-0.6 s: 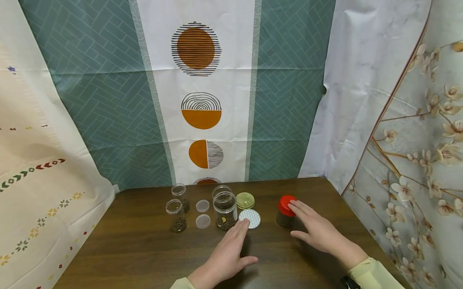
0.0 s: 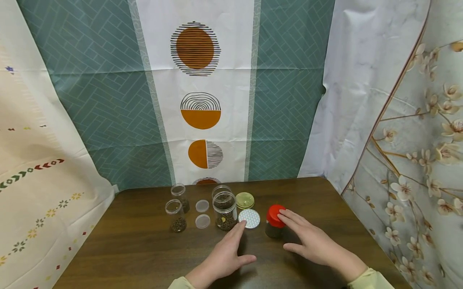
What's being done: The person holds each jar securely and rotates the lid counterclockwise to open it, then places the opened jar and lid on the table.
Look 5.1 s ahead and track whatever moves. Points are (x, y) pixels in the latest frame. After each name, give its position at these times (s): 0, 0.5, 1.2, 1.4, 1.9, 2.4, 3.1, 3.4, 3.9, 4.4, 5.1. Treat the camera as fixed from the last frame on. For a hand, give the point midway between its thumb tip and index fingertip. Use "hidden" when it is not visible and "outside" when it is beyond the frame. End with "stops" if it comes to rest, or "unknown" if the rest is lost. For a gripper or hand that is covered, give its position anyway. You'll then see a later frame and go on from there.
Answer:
clear jar with red lid: (275, 221) (268, 228) (253, 233) (250, 234) (242, 238) stops
left hand: (249, 240) (246, 241) (242, 242) (239, 242) (237, 243) stops
right hand: (279, 232) (273, 239) (258, 247) (254, 248) (247, 250) (243, 253) (244, 250) (246, 249) (247, 244) (243, 234) (242, 229)

